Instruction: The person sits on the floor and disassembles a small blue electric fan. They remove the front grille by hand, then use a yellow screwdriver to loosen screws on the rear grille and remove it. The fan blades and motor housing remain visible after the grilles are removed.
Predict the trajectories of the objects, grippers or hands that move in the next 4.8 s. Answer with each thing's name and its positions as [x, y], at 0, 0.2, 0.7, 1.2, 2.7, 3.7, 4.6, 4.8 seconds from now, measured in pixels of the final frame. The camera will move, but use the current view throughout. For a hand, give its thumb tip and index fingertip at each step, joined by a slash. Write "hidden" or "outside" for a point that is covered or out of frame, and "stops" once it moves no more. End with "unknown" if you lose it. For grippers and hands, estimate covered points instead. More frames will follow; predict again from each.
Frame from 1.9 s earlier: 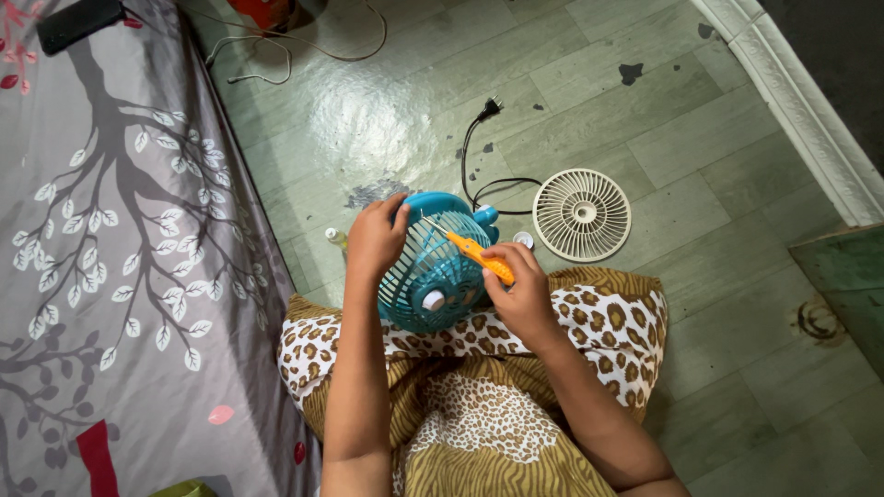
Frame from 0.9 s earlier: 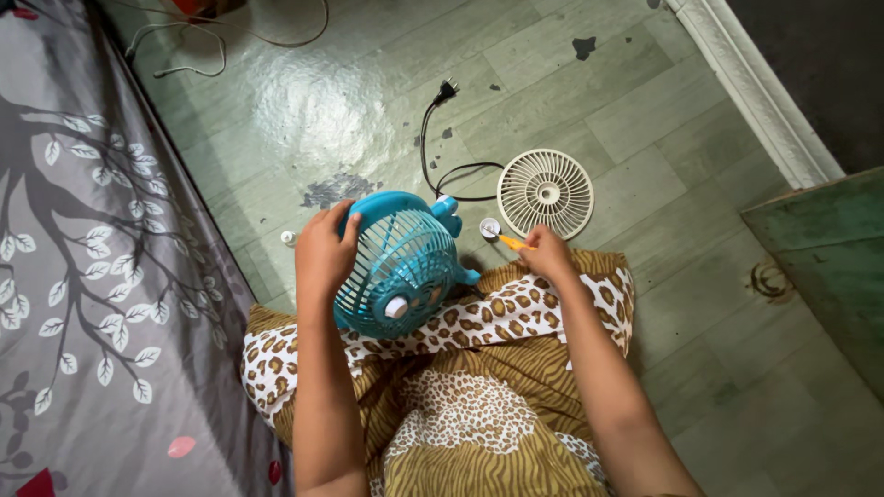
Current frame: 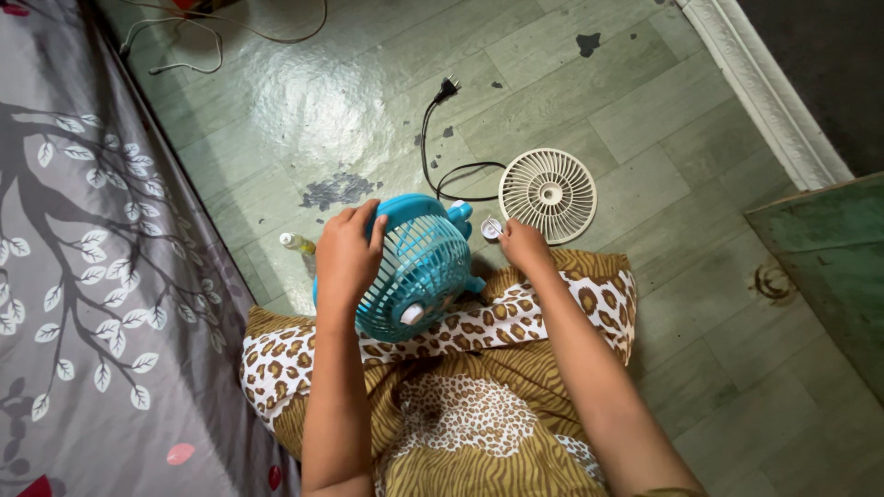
small blue electric fan: [407, 265] [409, 266] [407, 265] [408, 267] [392, 280] [370, 244] [383, 268] [381, 264]
yellow screwdriver: [522, 274] [523, 281] [523, 281] [523, 281] [488, 248] [469, 248] [427, 280] [403, 284]
left hand: [384, 218]/[376, 202] [385, 219]/[377, 203] [388, 219]/[379, 203] [390, 221]/[383, 205] [366, 235]/[355, 220] [353, 224]/[330, 237] [339, 229]/[334, 236] [330, 225]/[332, 228]
right hand: [502, 237]/[509, 235] [500, 236]/[499, 224] [500, 250]/[490, 226] [499, 251]/[486, 229] [497, 240]/[488, 229] [474, 261]/[470, 239] [433, 299]/[432, 271] [410, 303]/[407, 277]

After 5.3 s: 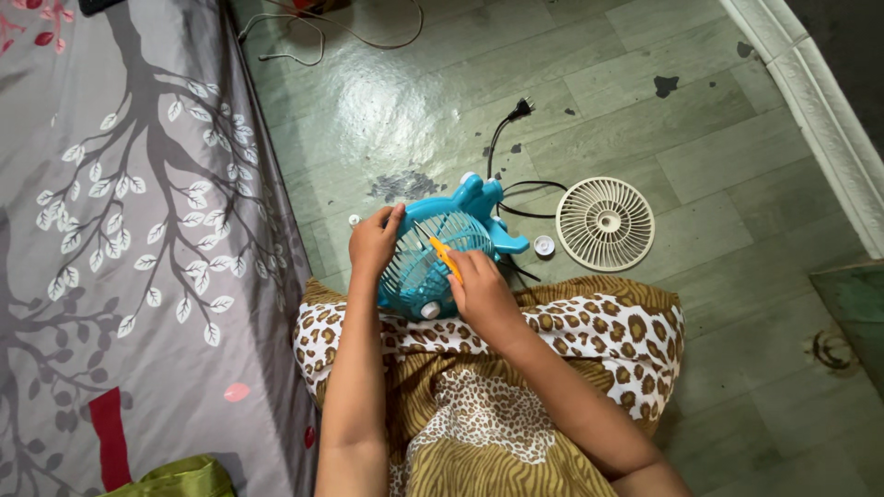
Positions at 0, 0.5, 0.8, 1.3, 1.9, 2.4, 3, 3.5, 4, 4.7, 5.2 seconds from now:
yellow screwdriver: [445, 257] [435, 249] [439, 247] [434, 246] [435, 247] [431, 253] [423, 242] [432, 246] [426, 236] [440, 257] [435, 250]
right hand: [450, 278]/[449, 253] [443, 278]/[439, 252] [457, 277]/[439, 251] [445, 270]/[438, 249] [446, 276]/[433, 250] [437, 270]/[433, 249] [432, 274]/[426, 259] [436, 255]/[435, 240] [437, 267]/[425, 241] [435, 273]/[447, 252] [430, 267]/[442, 243]

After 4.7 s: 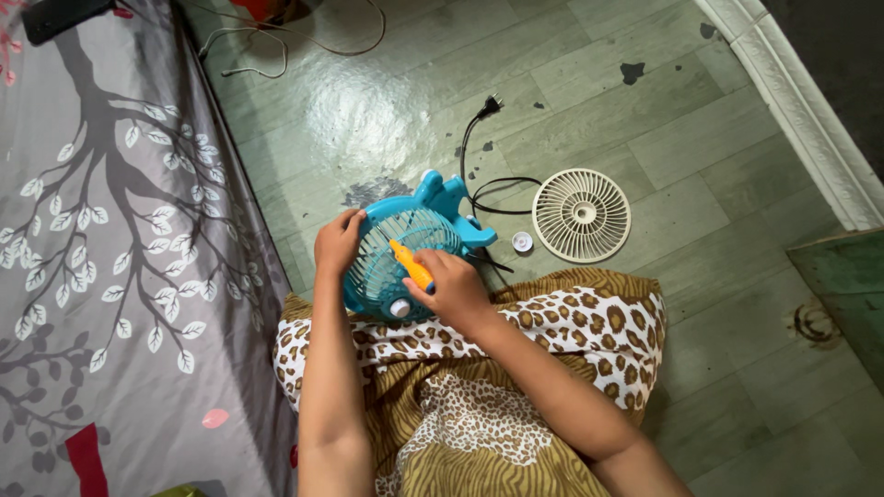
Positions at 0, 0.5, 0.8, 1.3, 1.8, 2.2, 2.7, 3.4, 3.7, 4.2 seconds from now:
left hand: [361, 214]/[360, 213] [362, 213]/[362, 213] [364, 214]/[364, 215] [367, 215]/[365, 213] [369, 219]/[364, 216] [377, 222]/[365, 220] [375, 222]/[363, 222] [377, 223]/[365, 221] stops
right hand: [406, 281]/[417, 258] [400, 275]/[411, 250] [401, 275]/[411, 254] [399, 277]/[406, 256] [399, 275]/[408, 260] [415, 277]/[408, 274] [407, 277]/[419, 261] [414, 280]/[419, 267] [417, 286]/[417, 273] [416, 287]/[425, 269]

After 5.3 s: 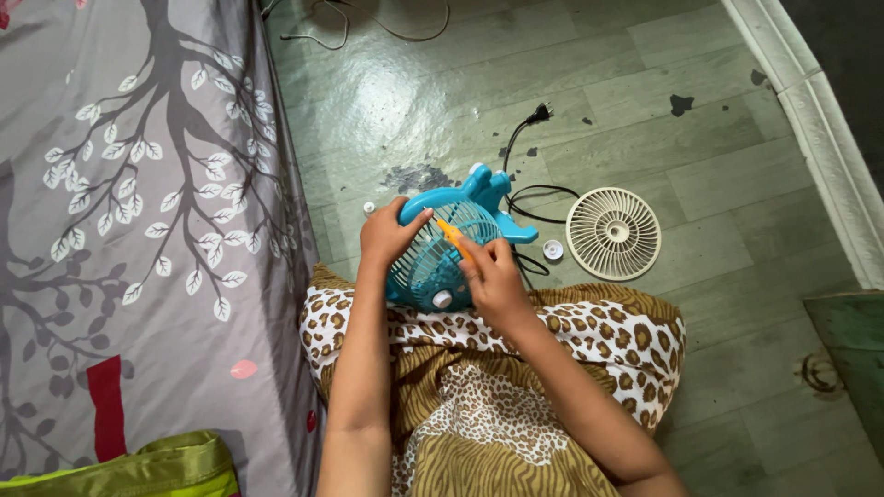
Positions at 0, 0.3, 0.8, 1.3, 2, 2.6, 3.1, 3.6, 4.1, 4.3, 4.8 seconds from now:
left hand: [431, 214]/[411, 204] [430, 214]/[410, 204] [428, 214]/[410, 205] [428, 216]/[413, 209] [428, 213]/[410, 207] [424, 211]/[406, 207] [415, 206]/[407, 207] stops
right hand: [467, 263]/[459, 239] [467, 263]/[478, 232] [470, 264]/[474, 233] [462, 263]/[462, 250] [473, 257]/[482, 229] [469, 262]/[475, 230] [468, 261]/[465, 237] [470, 260]/[465, 244] [476, 266]/[472, 245] [475, 260]/[483, 236] [473, 262]/[473, 242]

